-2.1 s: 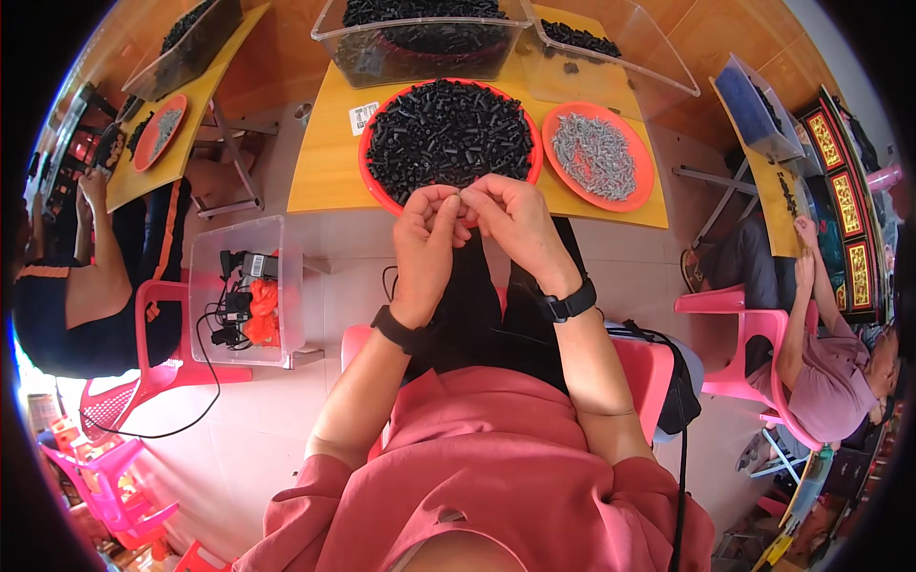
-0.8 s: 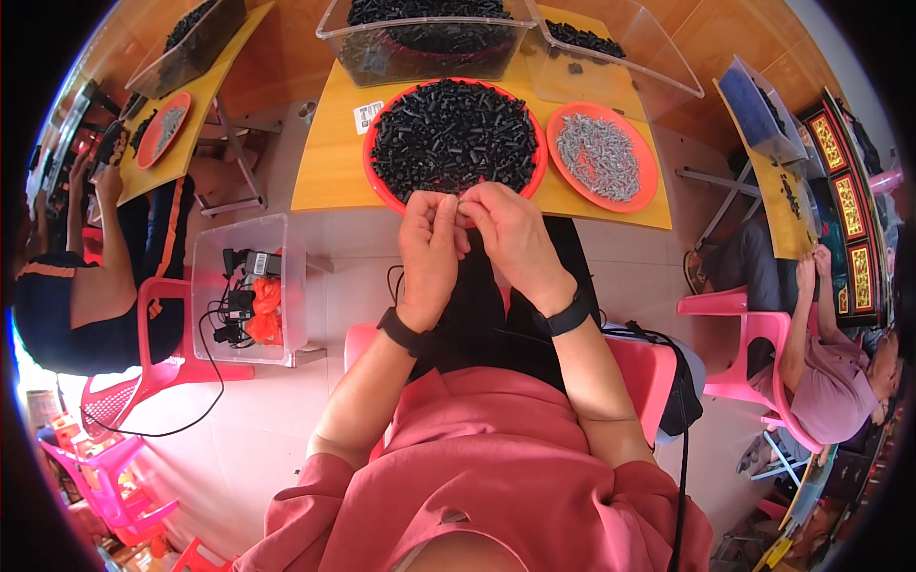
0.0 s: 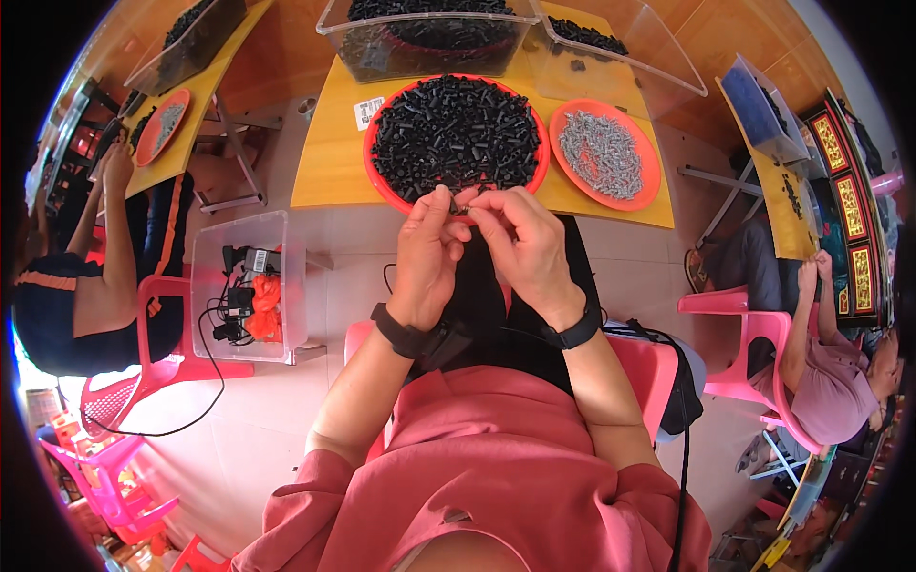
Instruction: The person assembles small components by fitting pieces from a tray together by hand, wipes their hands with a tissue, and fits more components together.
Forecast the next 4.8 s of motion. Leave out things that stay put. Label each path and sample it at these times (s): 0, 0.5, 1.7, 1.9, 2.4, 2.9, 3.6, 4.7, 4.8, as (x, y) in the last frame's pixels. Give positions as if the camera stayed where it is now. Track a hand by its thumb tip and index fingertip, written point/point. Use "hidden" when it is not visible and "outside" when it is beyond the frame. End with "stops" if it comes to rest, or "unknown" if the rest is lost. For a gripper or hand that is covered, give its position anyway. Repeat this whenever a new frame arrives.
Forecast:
small black plastic component: (459, 210) (461, 209) (461, 207) (460, 208) (453, 195) (466, 203) (480, 211) (526, 256) (522, 256)
left hand: (436, 189)/(451, 196) (444, 198)/(460, 200) (444, 196)/(461, 195) (444, 197)/(461, 194) (434, 191)/(448, 185) (449, 199)/(460, 189) (462, 205)/(470, 195) (518, 243)/(522, 264) (520, 244)/(522, 265)
right hand: (480, 213)/(481, 203) (476, 220)/(478, 209) (488, 158)/(489, 152) (485, 158)/(487, 153) (483, 194)/(488, 190) (480, 215)/(485, 199) (486, 220)/(502, 198) (518, 267)/(545, 248) (518, 268)/(548, 255)

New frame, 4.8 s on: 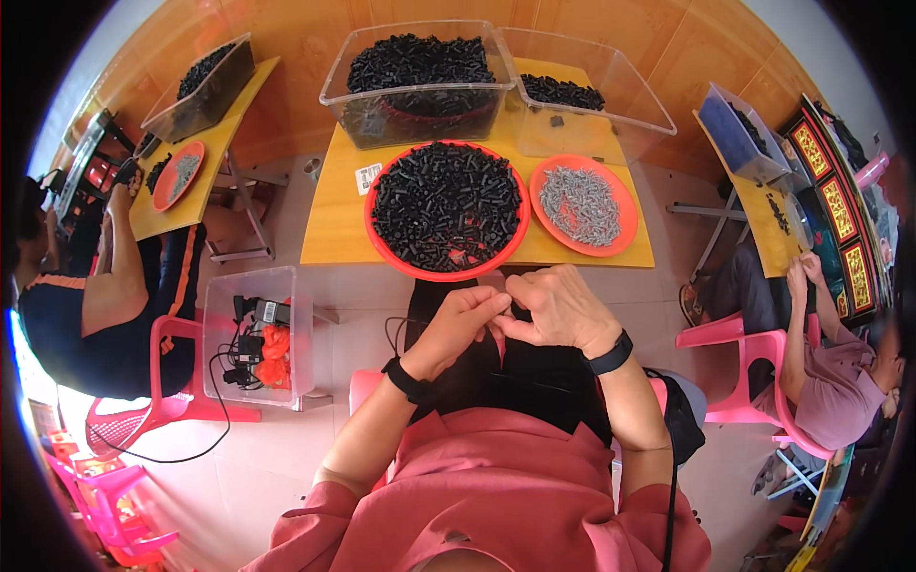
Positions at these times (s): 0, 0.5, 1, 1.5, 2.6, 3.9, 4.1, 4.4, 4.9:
small black plastic component: (508, 306) (506, 303) (572, 66) hidden hidden hidden hidden hidden hidden
left hand: (506, 295)/(509, 315) (494, 282)/(507, 309) (486, 275)/(501, 309) (466, 262)/(482, 289) (426, 254)/(438, 255) (436, 252)/(443, 245) stops
right hand: (503, 316)/(530, 303) (497, 312)/(522, 309) (547, 156)/(544, 154) (475, 225)/(466, 215) (483, 214)/(482, 211) (475, 209)/(479, 211) (481, 211)/(487, 210) (471, 222)/(471, 218) (464, 220)/(470, 220)

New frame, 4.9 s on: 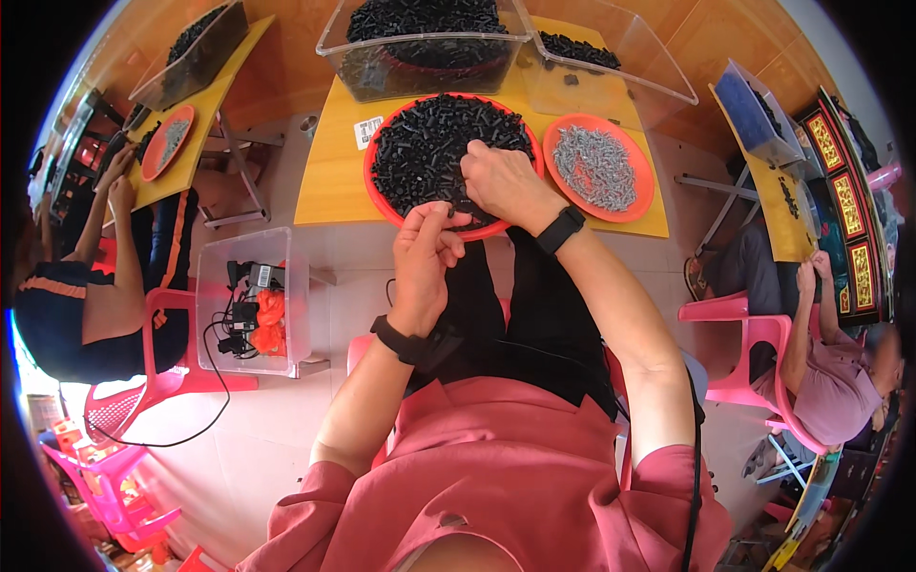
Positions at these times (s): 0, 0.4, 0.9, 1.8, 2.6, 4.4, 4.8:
right hand: (470, 176)/(477, 176) (473, 193)/(466, 186) (476, 207)/(472, 193) (479, 204)/(478, 204) (482, 222)/(490, 221) (474, 225)/(488, 196) (475, 226)/(493, 195)

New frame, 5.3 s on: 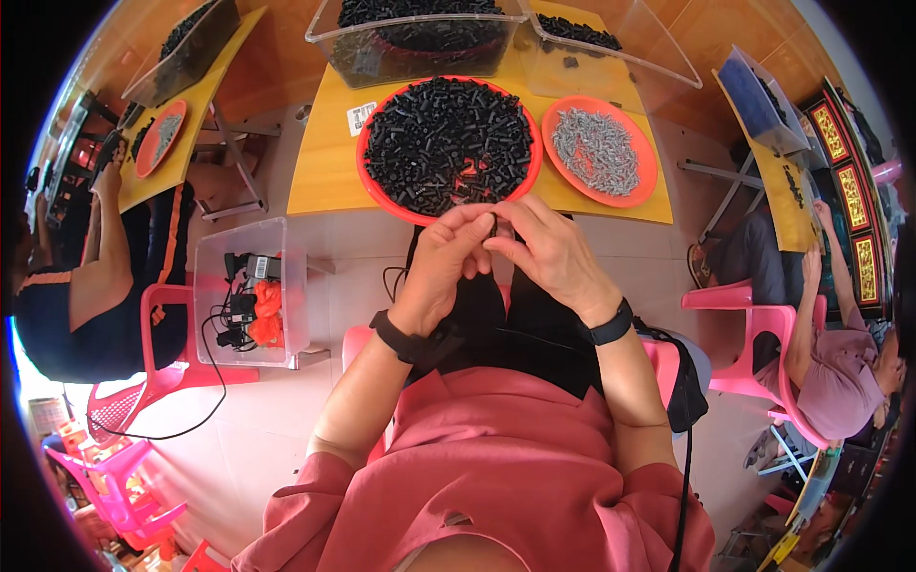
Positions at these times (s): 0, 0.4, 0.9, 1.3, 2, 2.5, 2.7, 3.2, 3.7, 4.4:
small black plastic component: (494, 225) (515, 247) (513, 245) (511, 269) hidden hidden hidden hidden hidden hidden
left hand: (482, 215)/(489, 219) (508, 236)/(513, 260) (494, 223)/(515, 252) (470, 208)/(496, 241) (464, 204)/(493, 237) (484, 214)/(500, 227) (502, 230)/(502, 209) (535, 290)/(542, 281) (532, 286)/(536, 275) (517, 256)/(521, 247)
right hand: (497, 245)/(498, 211) (510, 263)/(531, 241) (509, 257)/(536, 250) (511, 291)/(533, 287) (500, 156)/(516, 153) (500, 180)/(503, 182) (504, 217)/(503, 219) (480, 187)/(471, 175) (469, 187)/(468, 181) (478, 175)/(472, 174)

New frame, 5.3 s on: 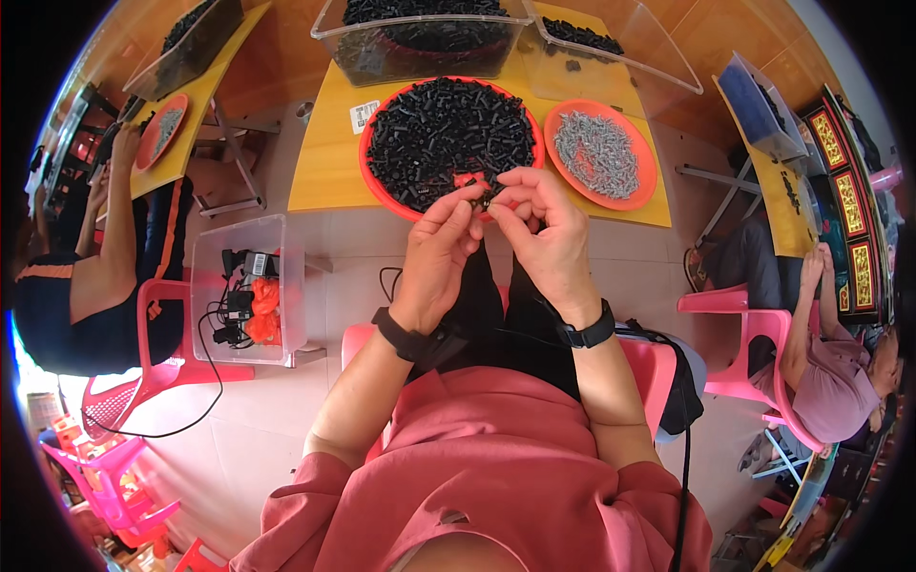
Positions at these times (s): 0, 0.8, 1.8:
small black plastic component: (479, 203) (489, 214) (447, 194)
left hand: (462, 201)/(474, 193) (478, 212)/(485, 207) (427, 192)/(436, 182)
right hand: (501, 210)/(504, 184) (496, 229)/(502, 213) (476, 179)/(476, 175)

